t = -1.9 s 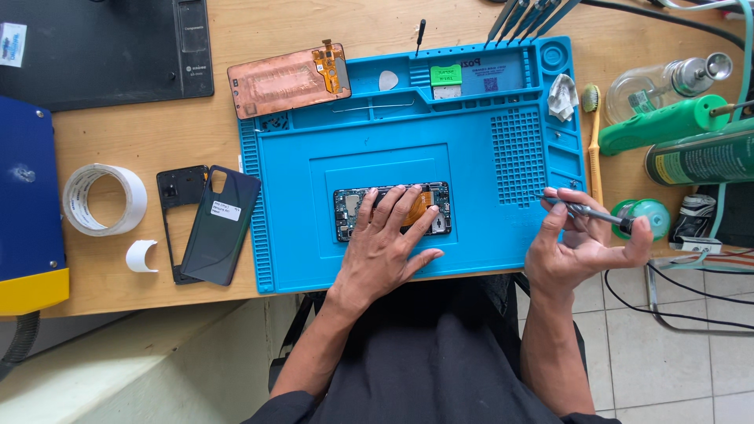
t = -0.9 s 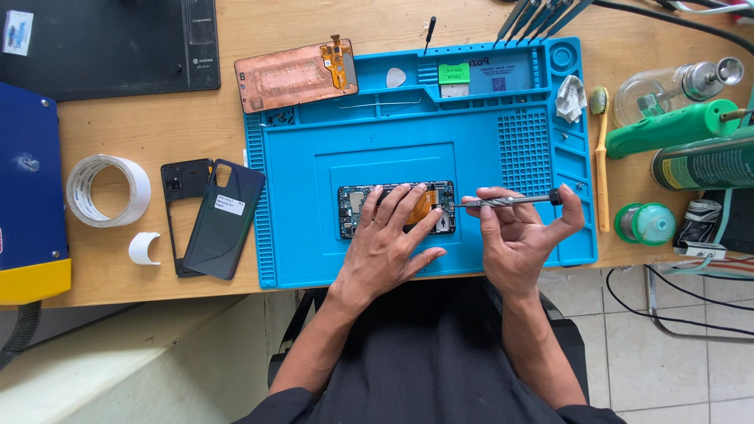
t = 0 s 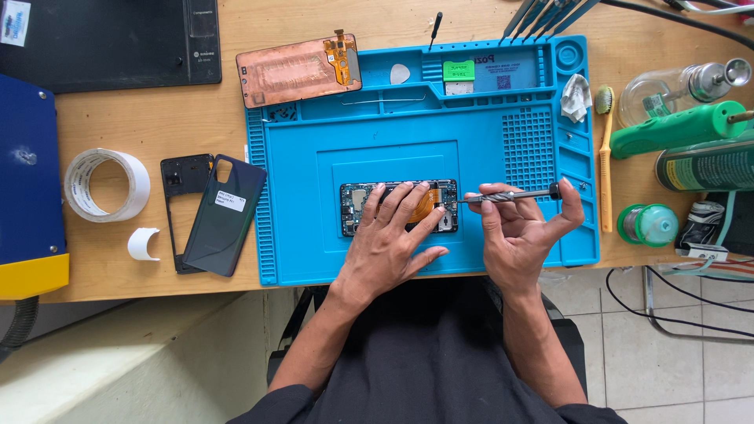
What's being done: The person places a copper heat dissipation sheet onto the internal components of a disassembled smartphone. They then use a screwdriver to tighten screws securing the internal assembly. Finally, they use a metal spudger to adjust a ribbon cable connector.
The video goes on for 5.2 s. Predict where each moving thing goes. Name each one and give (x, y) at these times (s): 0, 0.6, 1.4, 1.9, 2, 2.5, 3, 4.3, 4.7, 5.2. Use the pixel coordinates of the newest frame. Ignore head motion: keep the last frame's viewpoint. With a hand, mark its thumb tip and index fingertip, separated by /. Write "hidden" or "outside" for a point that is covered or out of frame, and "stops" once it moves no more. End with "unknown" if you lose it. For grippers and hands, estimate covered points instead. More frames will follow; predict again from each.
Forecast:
silver precision screwdriver with black cap: (509, 196) (507, 198) (502, 204) (475, 203) (469, 203) (455, 197) (460, 202) (463, 203) (468, 199) (474, 203)
left hand: (448, 249)/(442, 213) (450, 251)/(443, 209) (450, 252)/(444, 209) (449, 251)/(443, 213) (448, 251)/(441, 211) (448, 249)/(438, 198) (386, 234)/(362, 188) stops
right hand: (485, 202)/(564, 178) (483, 205)/(563, 180) (478, 209)/(555, 188) (453, 210)/(491, 196) (449, 208)/(483, 195) (440, 210)/(468, 197) (449, 213)/(474, 197) (446, 210)/(475, 194) (446, 205)/(482, 186) (456, 213)/(500, 196)

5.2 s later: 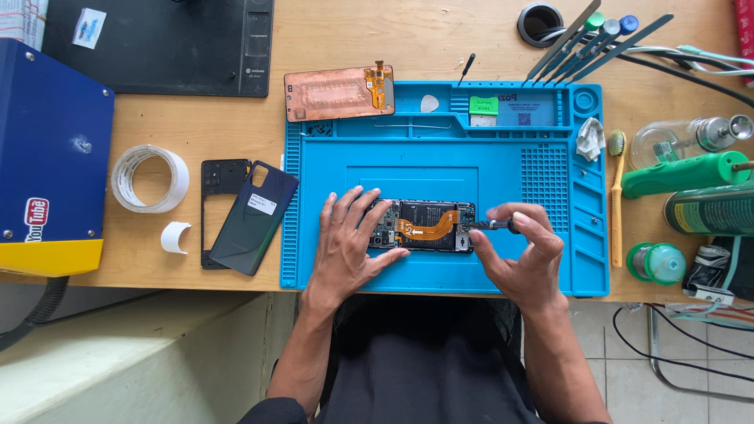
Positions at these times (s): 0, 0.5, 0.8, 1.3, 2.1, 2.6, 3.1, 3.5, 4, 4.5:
silver precision screwdriver with black cap: (494, 224) (490, 222) (485, 217) (489, 215) (562, 61) (540, 55) (545, 51) stops
right hand: (475, 232)/(520, 218) (470, 225)/(505, 211) (471, 226)/(497, 204) (473, 225)/(502, 201) (539, 77)/(598, 33) (524, 64)/(571, 27) (471, 201)/(485, 173) (468, 220)/(476, 198) (468, 219)/(475, 201) (466, 220)/(475, 193)

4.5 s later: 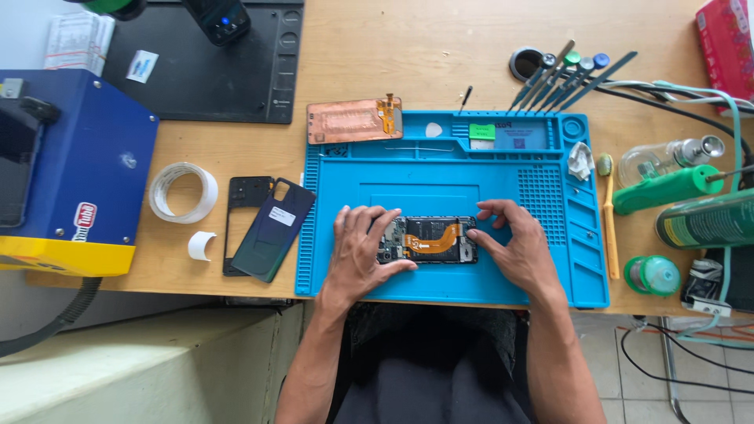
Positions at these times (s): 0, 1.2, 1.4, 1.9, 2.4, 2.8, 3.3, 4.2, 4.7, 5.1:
thin white antenna cable: (416, 148) (419, 153) (419, 155) (419, 161) (418, 159) (421, 154) (428, 218) (432, 218) (432, 218) (421, 217)
left hand: (415, 266)/(398, 211) (414, 266)/(382, 201) (410, 261)/(380, 201) (409, 257)/(386, 205) (407, 258)/(384, 208) (405, 257)/(383, 207) (403, 251)/(385, 214) (410, 253)/(398, 221) stops
right hand: (471, 231)/(479, 207) (435, 156)/(435, 149) (433, 161)/(436, 156) (436, 157)/(438, 157) (432, 157)/(433, 157) (434, 157)/(432, 158) (442, 212)/(445, 211) (442, 215)/(448, 213) (442, 214)/(447, 213) (426, 212)/(427, 210)

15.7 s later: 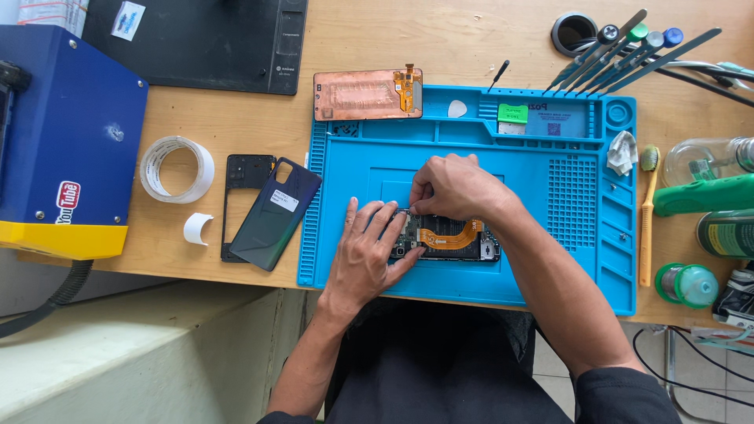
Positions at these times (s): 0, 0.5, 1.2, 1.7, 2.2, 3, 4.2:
right hand: (415, 208)/(417, 205) (426, 204)/(421, 198) (416, 203)/(413, 199) (416, 205)/(413, 201) (419, 206)/(416, 201) (424, 205)/(422, 203) (447, 208)/(443, 208)

